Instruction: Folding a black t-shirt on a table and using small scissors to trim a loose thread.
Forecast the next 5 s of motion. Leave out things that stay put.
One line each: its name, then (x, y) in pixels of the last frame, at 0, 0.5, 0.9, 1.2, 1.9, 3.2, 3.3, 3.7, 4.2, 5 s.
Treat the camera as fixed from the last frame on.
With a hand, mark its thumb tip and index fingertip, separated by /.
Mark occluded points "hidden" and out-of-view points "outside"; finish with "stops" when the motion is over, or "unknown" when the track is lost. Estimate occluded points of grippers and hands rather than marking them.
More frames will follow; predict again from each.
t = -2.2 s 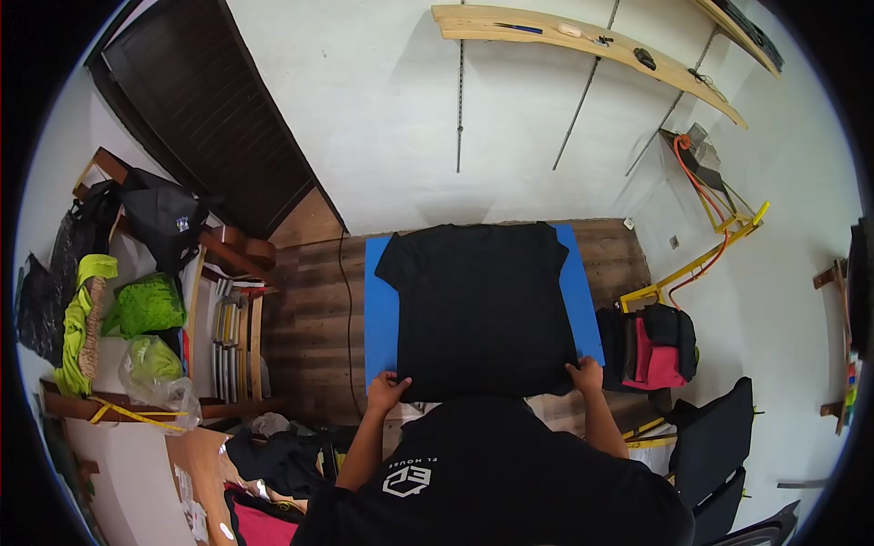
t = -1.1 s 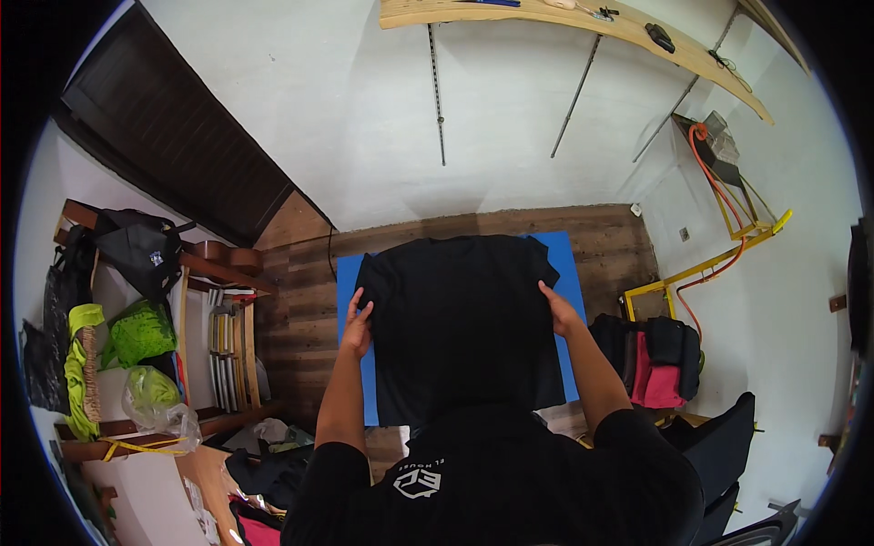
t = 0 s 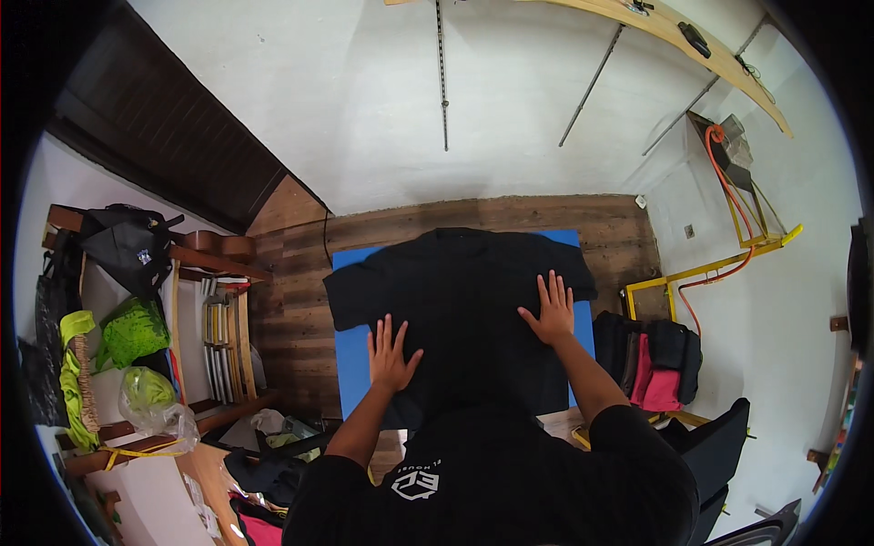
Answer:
left hand: (418, 346)/(400, 317) (413, 410)/(397, 380) (435, 360)/(418, 337) (431, 361)/(416, 339) unknown
right hand: (522, 307)/(541, 275) (523, 379)/(540, 347) (489, 355)/(500, 322) (501, 349)/(518, 316) (476, 288)/(495, 239) unknown

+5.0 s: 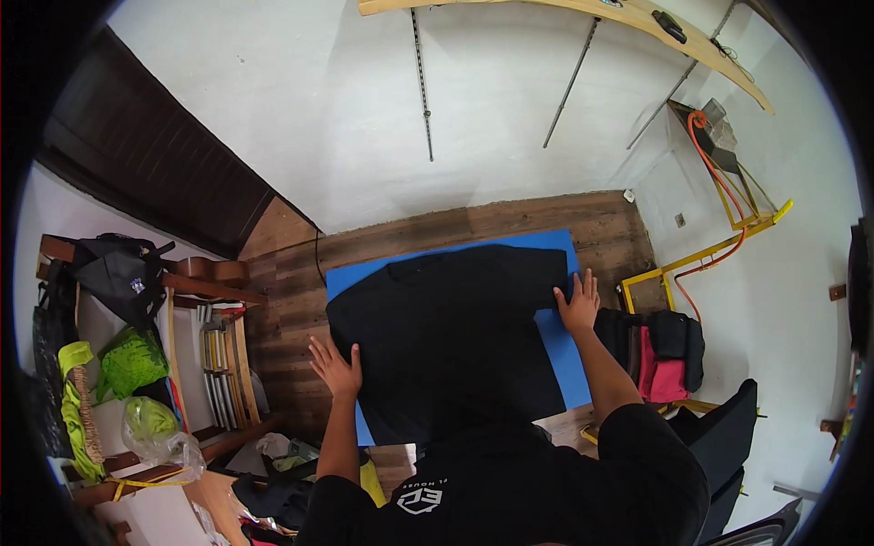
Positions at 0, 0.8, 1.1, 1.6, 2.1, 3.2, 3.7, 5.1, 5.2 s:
black t-shirt: (448, 341) (459, 341) (470, 343) (465, 342) (472, 343) (458, 339) (456, 341) (449, 355) (450, 355)
left hand: (354, 345)/(324, 333) (429, 356)/(401, 329) (438, 358)/(422, 338) (466, 282)/(447, 252) (463, 307)/(444, 275) (461, 299)/(442, 263) (462, 309)/(434, 263) (450, 303)/(434, 281) (475, 301)/(456, 269)
right hand: (559, 287)/(579, 271) (529, 317)/(538, 296) (528, 374)/(537, 345) unknown

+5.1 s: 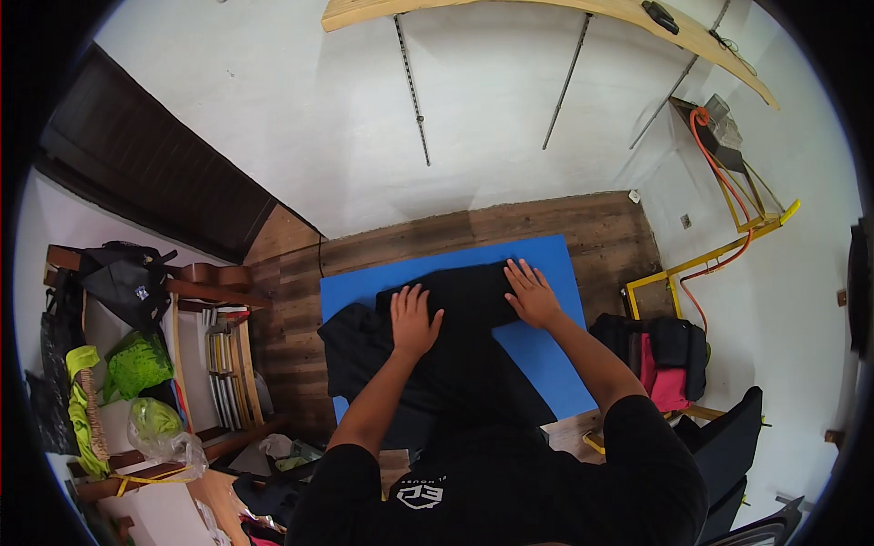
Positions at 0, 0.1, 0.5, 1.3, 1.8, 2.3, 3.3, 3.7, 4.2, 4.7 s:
left hand: (441, 311)/(425, 289) (466, 309)/(447, 277) (472, 315)/(444, 273) (467, 311)/(435, 272) stops
right hand: (506, 297)/(509, 266) (506, 293)/(505, 264) (508, 272)/(518, 271) (500, 263)/(499, 253) (507, 290)/(516, 266) (507, 268)/(512, 249) (505, 279)/(516, 274) (507, 292)/(514, 282) (503, 293)/(510, 273) (461, 296)/(467, 263)

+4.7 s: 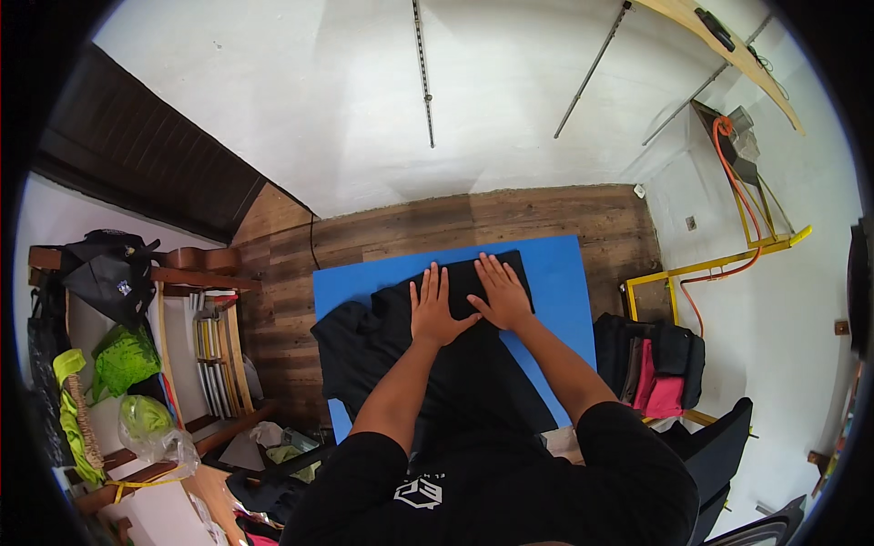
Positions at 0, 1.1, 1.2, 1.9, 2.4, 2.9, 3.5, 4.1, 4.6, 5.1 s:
right hand: (470, 296)/(478, 261) (529, 320)/(516, 244) (528, 319)/(515, 244) unknown

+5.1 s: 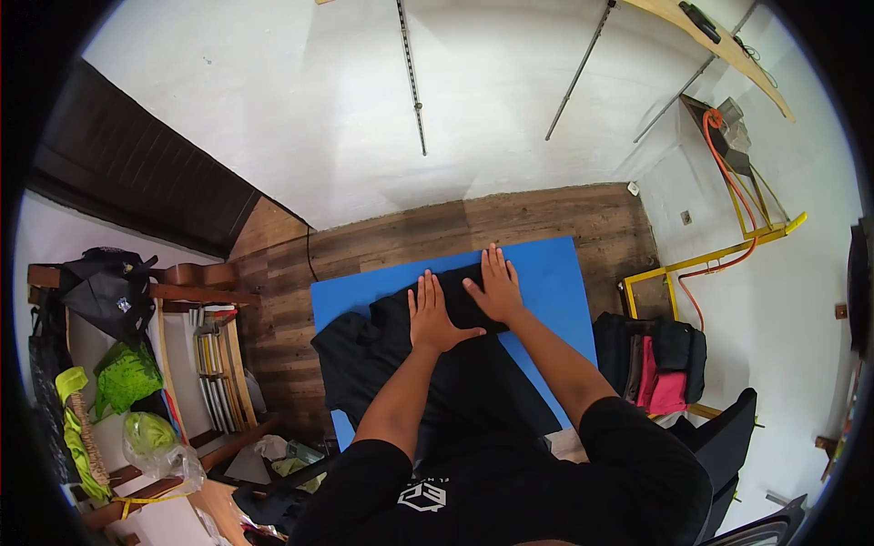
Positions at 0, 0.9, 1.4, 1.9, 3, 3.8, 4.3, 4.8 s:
black t-shirt: (441, 367) (440, 364) (441, 369) (442, 365) (459, 360) (457, 352) (453, 349) (460, 356)
right hand: (466, 282)/(488, 248) (486, 320)/(489, 258) (429, 324)/(437, 287) (502, 284)/(521, 255) (478, 320)/(483, 287) (473, 296)/(492, 249) (476, 299)/(494, 249) (466, 315)/(468, 281)

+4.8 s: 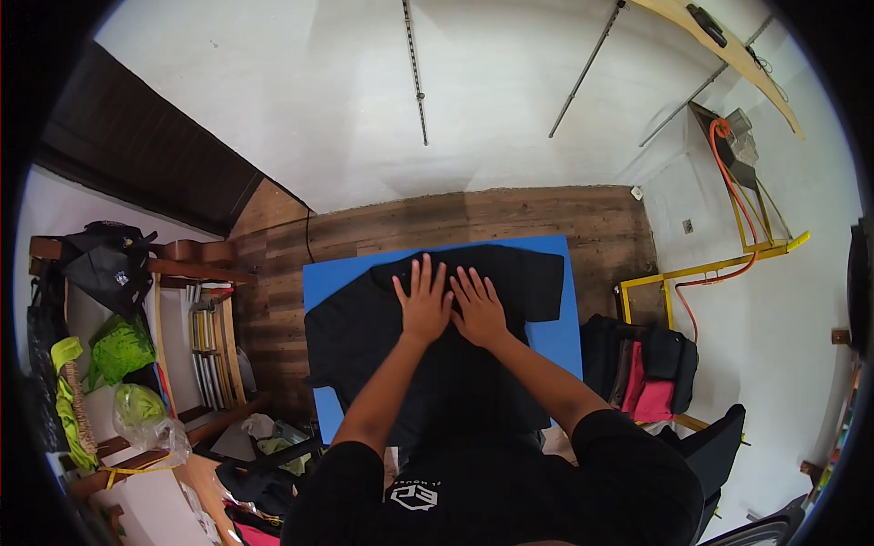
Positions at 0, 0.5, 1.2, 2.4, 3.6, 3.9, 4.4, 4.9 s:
left hand: (451, 297)/(442, 269) (473, 306)/(462, 274) (393, 369)/(368, 340) (400, 382)/(379, 355) (376, 333)/(362, 307) (384, 306)/(367, 275) (384, 309)/(365, 272) unknown
right hand: (452, 309)/(456, 275) (473, 313)/(478, 274) (492, 339)/(503, 306) (519, 373)/(541, 342) (443, 341)/(450, 304) (400, 326)/(399, 278) (395, 327)/(402, 267) (423, 289)/(437, 254)

